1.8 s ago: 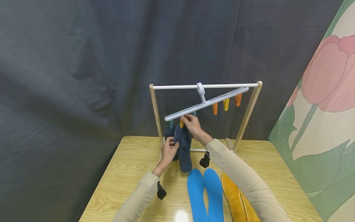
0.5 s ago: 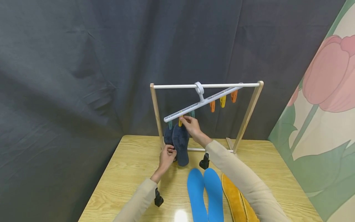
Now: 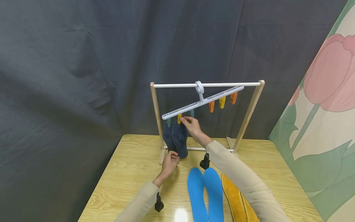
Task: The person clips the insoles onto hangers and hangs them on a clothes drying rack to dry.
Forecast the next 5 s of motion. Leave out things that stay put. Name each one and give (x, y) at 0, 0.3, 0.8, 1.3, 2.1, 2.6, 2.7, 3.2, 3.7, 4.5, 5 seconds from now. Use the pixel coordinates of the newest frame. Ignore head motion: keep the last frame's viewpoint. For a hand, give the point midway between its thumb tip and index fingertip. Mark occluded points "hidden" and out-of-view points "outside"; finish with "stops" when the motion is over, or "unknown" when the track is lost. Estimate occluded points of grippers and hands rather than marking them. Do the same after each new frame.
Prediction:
left hand: (182, 156) (184, 158) (185, 160) (187, 164) (188, 167) (189, 168) (189, 168) (190, 170) (191, 174) (193, 179) (194, 180)
right hand: (185, 118) (186, 118) (188, 119) (189, 120) (190, 122) (191, 121) (192, 121) (191, 123) (191, 122) (192, 120) (193, 117)

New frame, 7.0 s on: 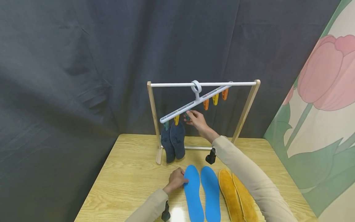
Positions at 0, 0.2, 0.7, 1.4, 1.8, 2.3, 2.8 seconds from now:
blue insole: (192, 193) (192, 193) (191, 191) (188, 189) (186, 189) (185, 187) (184, 184)
left hand: (190, 178) (190, 177) (189, 174) (186, 171) (186, 169) (186, 168) (185, 164)

